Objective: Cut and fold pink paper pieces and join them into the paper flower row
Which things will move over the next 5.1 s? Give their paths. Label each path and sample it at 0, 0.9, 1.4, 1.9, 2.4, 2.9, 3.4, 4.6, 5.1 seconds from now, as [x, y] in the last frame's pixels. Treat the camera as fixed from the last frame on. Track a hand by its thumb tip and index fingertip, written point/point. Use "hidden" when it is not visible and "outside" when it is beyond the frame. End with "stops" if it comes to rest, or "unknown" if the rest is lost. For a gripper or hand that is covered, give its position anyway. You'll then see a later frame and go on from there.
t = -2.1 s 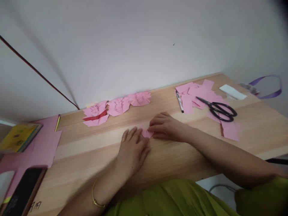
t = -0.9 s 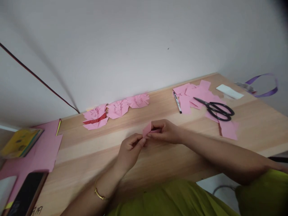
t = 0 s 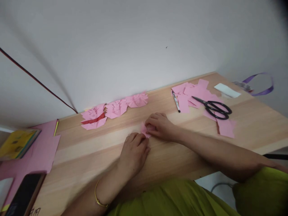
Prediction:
small folded pink paper piece: [145, 131] [145, 130] [146, 130] [147, 131] [150, 133] [151, 134] [152, 136] [152, 133] [143, 128]
left hand: [148, 147]/[151, 141] [150, 150]/[151, 141] [150, 149]/[151, 141] [149, 149]/[150, 141] [148, 148]/[148, 142] [148, 148]/[148, 143] [148, 148]/[149, 143] [149, 149]/[150, 141] [150, 148]/[147, 136]
right hand: [148, 130]/[148, 126] [151, 134]/[152, 130] [151, 133]/[152, 129] [153, 131]/[155, 132] [149, 136]/[151, 130] [149, 133]/[152, 128] [149, 131]/[152, 127] [148, 123]/[152, 124] [148, 131]/[148, 130]

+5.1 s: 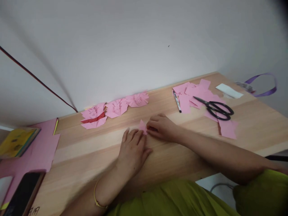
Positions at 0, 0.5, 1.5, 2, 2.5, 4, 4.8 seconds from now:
right hand: [148, 131]/[149, 130] [149, 129]/[150, 128] [152, 123]/[154, 124] [151, 126]/[153, 126] [149, 130]/[149, 130] stops

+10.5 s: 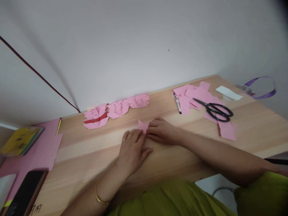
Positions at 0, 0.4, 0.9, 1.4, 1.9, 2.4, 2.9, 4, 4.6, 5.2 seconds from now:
right hand: [148, 135]/[149, 135] [149, 132]/[149, 132] [149, 133]/[149, 133] [148, 135]/[149, 134] [148, 134]/[148, 133] [150, 127]/[150, 127] [150, 127]/[150, 127] [151, 127]/[150, 127] [152, 125]/[150, 123] [149, 135]/[147, 134]

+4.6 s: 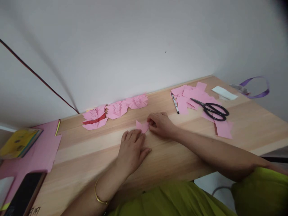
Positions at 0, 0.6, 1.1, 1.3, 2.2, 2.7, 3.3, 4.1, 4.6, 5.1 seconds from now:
right hand: [150, 125]/[149, 123] [147, 135]/[145, 134] stops

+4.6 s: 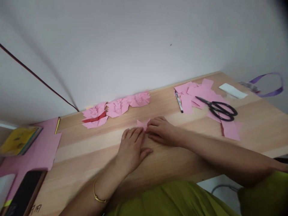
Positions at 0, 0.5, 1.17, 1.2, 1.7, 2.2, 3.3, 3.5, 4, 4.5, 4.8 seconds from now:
right hand: [150, 135]/[148, 134] [150, 134]/[148, 132] [150, 130]/[149, 126] [150, 130]/[150, 125] [150, 129]/[149, 125] [149, 129]/[147, 128] [150, 129]/[149, 129] [149, 131]/[149, 131] stops

